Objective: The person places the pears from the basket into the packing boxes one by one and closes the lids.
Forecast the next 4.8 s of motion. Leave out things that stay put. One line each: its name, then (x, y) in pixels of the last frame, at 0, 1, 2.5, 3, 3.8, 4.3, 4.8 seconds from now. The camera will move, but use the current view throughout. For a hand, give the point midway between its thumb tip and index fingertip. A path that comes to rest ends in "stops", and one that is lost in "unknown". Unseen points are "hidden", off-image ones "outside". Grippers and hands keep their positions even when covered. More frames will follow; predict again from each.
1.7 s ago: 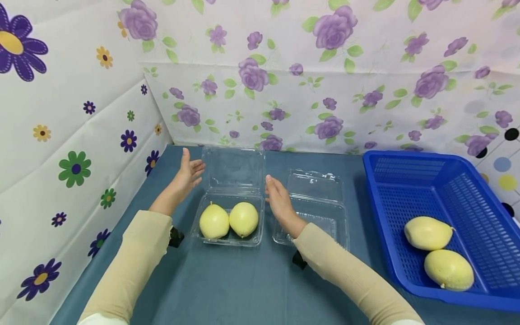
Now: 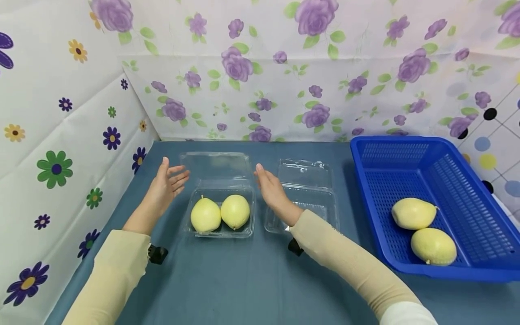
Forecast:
clear plastic clamshell box: (220, 197) (217, 202) (218, 210) stops
left hand: (176, 162) (175, 169) (178, 200) (179, 206) (181, 214) (181, 219) (188, 226)
right hand: (253, 168) (248, 180) (249, 196) (247, 203) (246, 215) (245, 223) (243, 231)

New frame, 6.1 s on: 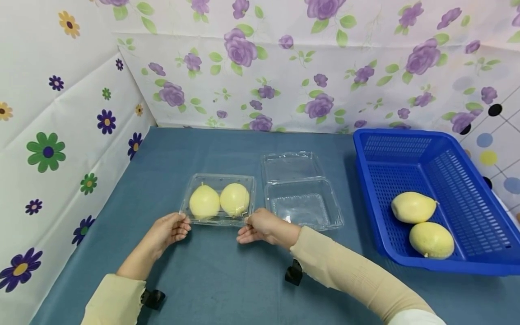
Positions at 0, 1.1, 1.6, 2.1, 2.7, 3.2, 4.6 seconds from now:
left hand: (188, 216) (185, 215) (179, 209) (179, 202) (188, 198) (204, 195) (236, 202)
right hand: (241, 220) (238, 225) (246, 216) (246, 215) (253, 214) (264, 210) (307, 207)

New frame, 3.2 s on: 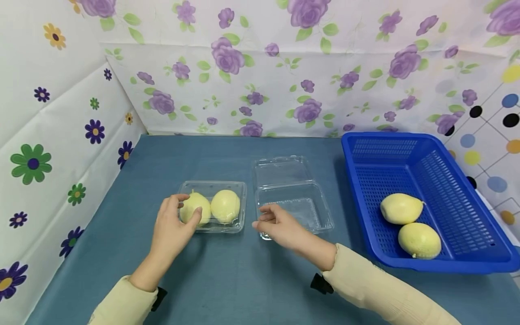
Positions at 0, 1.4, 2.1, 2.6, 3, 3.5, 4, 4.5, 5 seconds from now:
left hand: (194, 202) (226, 207) (241, 210) (249, 211) (256, 213) (263, 214) (267, 211) stops
right hand: (253, 215) (295, 211) (320, 211) (335, 211) (352, 209) (370, 206) (388, 209) (403, 214) (407, 223)

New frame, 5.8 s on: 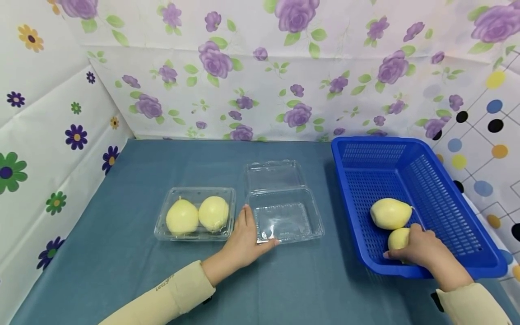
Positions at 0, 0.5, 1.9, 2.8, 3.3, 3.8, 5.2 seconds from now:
yellow pear: (407, 246) (408, 244) (409, 242) (412, 240) (408, 237) (400, 230) (375, 224)
right hand: (392, 240) (394, 240) (399, 239) (404, 234) (397, 231) (389, 224) (361, 220)

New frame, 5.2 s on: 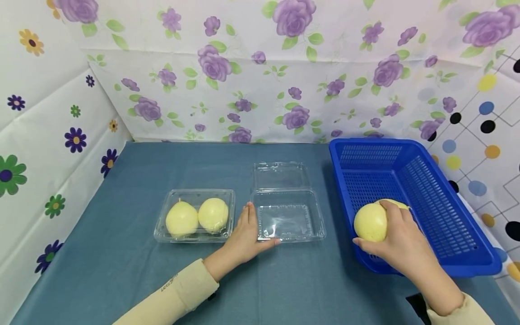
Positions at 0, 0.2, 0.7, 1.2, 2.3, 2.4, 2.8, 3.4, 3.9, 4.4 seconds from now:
yellow pear: (373, 223) (372, 222) (361, 219) (355, 214) (333, 214) (330, 214) (323, 216) (317, 216) (312, 216) (305, 215)
right hand: (359, 219) (359, 218) (351, 215) (345, 210) (323, 210) (322, 210) (315, 213) (309, 213) (304, 212) (298, 211)

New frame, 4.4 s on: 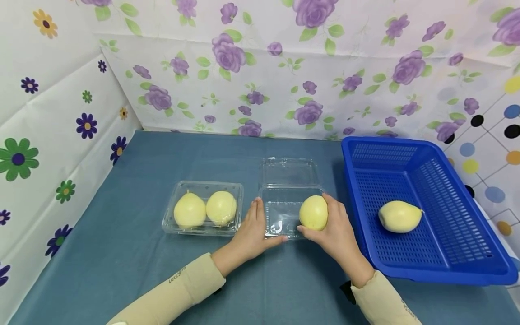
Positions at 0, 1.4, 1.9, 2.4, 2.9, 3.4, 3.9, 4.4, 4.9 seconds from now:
right hand: (308, 209) (301, 208) (298, 208) (298, 209) (296, 210) (295, 209) (294, 208) (296, 202) (296, 202)

